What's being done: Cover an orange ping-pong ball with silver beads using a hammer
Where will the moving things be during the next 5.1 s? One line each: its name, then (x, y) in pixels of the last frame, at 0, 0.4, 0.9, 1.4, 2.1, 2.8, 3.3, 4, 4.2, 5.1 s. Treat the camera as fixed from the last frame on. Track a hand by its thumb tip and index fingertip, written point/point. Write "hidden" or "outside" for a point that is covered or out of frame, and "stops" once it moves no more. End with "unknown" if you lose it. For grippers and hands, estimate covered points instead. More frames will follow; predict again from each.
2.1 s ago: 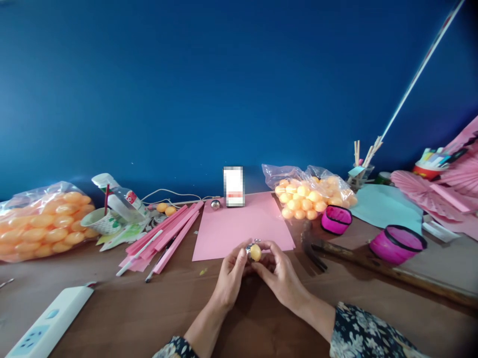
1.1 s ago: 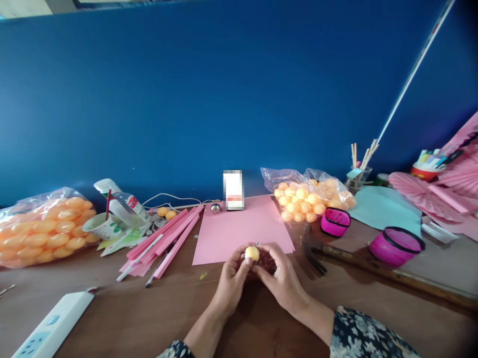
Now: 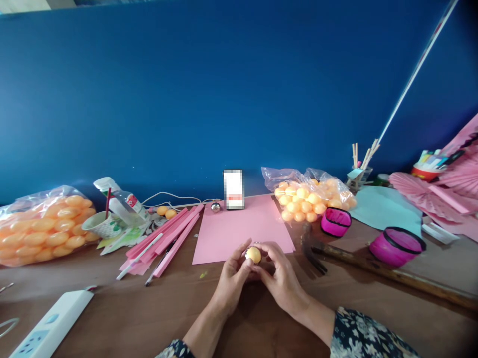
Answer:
orange ping-pong ball partly covered with silver beads: (253, 256) (253, 253) (255, 254) (236, 243) (235, 245) (235, 245) (235, 245) (236, 246) stops
left hand: (250, 258)/(252, 241) (246, 252)/(253, 244) (247, 255)/(249, 247) (230, 244)/(230, 239) (229, 243)/(233, 242) (229, 244)/(232, 243) (230, 244)/(233, 243) (230, 244)/(233, 244) (230, 244)/(233, 244) (234, 246)/(235, 244)
right hand: (259, 263)/(255, 247) (257, 267)/(258, 243) (260, 262)/(257, 246) (275, 239)/(271, 231) (259, 251)/(255, 257) (274, 246)/(268, 247) (272, 248)/(266, 249) (270, 249)/(266, 250) (270, 248)/(267, 249) (271, 248)/(262, 245)

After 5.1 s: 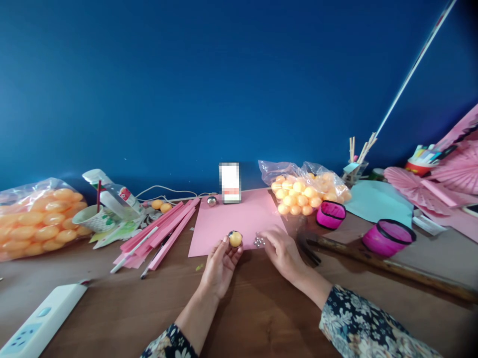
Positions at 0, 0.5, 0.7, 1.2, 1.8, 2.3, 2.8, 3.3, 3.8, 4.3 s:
orange ping-pong ball partly covered with silver beads: (235, 239) (234, 240) (233, 239) (233, 239) (233, 239) (233, 239) (233, 239) (234, 241) (240, 241) (247, 245)
left hand: (230, 238)/(231, 237) (229, 238)/(232, 230) (229, 238)/(232, 230) (228, 238)/(233, 231) (228, 238)/(233, 231) (228, 238)/(233, 231) (228, 237)/(233, 232) (229, 238)/(232, 230) (238, 243)/(237, 230) (246, 248)/(245, 233)
right hand: (267, 240)/(258, 237) (255, 266)/(247, 269) (253, 266)/(247, 270) (253, 264)/(248, 267) (252, 264)/(246, 267) (250, 263)/(249, 268) (250, 261)/(248, 264) (251, 261)/(248, 265) (255, 249)/(252, 251) (257, 245)/(257, 246)

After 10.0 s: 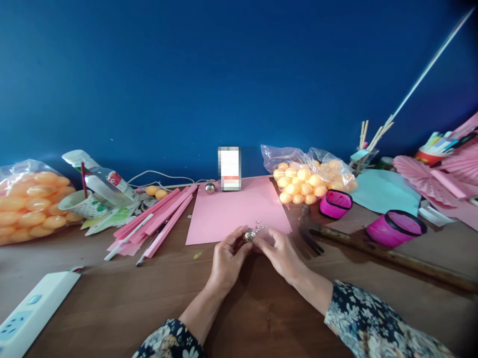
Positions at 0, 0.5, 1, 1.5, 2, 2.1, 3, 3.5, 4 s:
orange ping-pong ball partly covered with silver beads: (249, 237) (248, 236) (251, 241) (250, 235) (249, 237) (249, 238) (243, 246) stops
left hand: (252, 244)/(247, 227) (245, 237)/(245, 227) (245, 235)/(250, 227) (241, 234)/(250, 226) (249, 242)/(246, 223) (250, 243)/(245, 223) (249, 243)/(254, 241) (243, 242)/(250, 247) (252, 245)/(252, 246)
right hand: (253, 237)/(256, 241) (254, 244)/(256, 239) (253, 248)/(251, 231) (253, 245)/(252, 229) (252, 245)/(250, 230) (252, 246)/(250, 230) (249, 255)/(249, 245) (251, 259)/(242, 240) (251, 257)/(242, 237)

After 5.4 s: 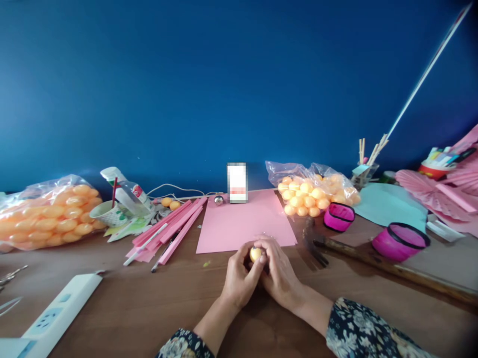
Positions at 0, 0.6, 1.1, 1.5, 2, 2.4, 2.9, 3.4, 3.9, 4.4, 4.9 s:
left hand: (263, 255)/(263, 245) (262, 256)/(263, 252) (264, 256)/(263, 253) (264, 259)/(264, 257) (262, 257)/(267, 245) (261, 254)/(262, 251) (254, 249)/(259, 250) (238, 242)/(249, 245) (244, 242)/(250, 248) (245, 244)/(251, 250) (256, 250)/(256, 236)
right hand: (259, 262)/(255, 247) (258, 263)/(252, 244) (258, 261)/(253, 243) (259, 263)/(253, 247) (257, 263)/(256, 239) (260, 262)/(254, 242) (257, 263)/(251, 245) (259, 262)/(250, 245) (255, 269)/(245, 255) (253, 273)/(246, 257) (263, 251)/(259, 233)

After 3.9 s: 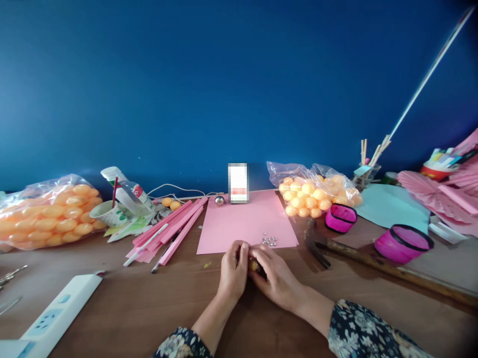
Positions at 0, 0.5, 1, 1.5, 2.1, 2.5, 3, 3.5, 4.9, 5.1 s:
orange ping-pong ball partly covered with silver beads: (255, 265) (256, 265) (261, 248) (251, 244) (241, 244) stops
ball fully covered with silver beads: (220, 201) (220, 201) (220, 201) (220, 201) (220, 201) (220, 201) (219, 198) (238, 254) (255, 249) (255, 248)
left hand: (246, 243)/(251, 250) (247, 245)/(252, 251) (257, 251)/(257, 237) (253, 248)/(252, 235) (245, 246)/(233, 226) (218, 204)/(213, 195) (219, 192)/(223, 193) (230, 240)/(246, 244) (257, 256)/(251, 237) (257, 256)/(251, 236)
right hand: (256, 270)/(246, 256) (254, 274)/(247, 258) (265, 252)/(261, 234) (270, 246)/(268, 229) (267, 264)/(260, 253) (247, 298)/(238, 291) (248, 290)/(238, 286) (264, 265)/(257, 249) (262, 261)/(257, 239) (265, 257)/(257, 238)

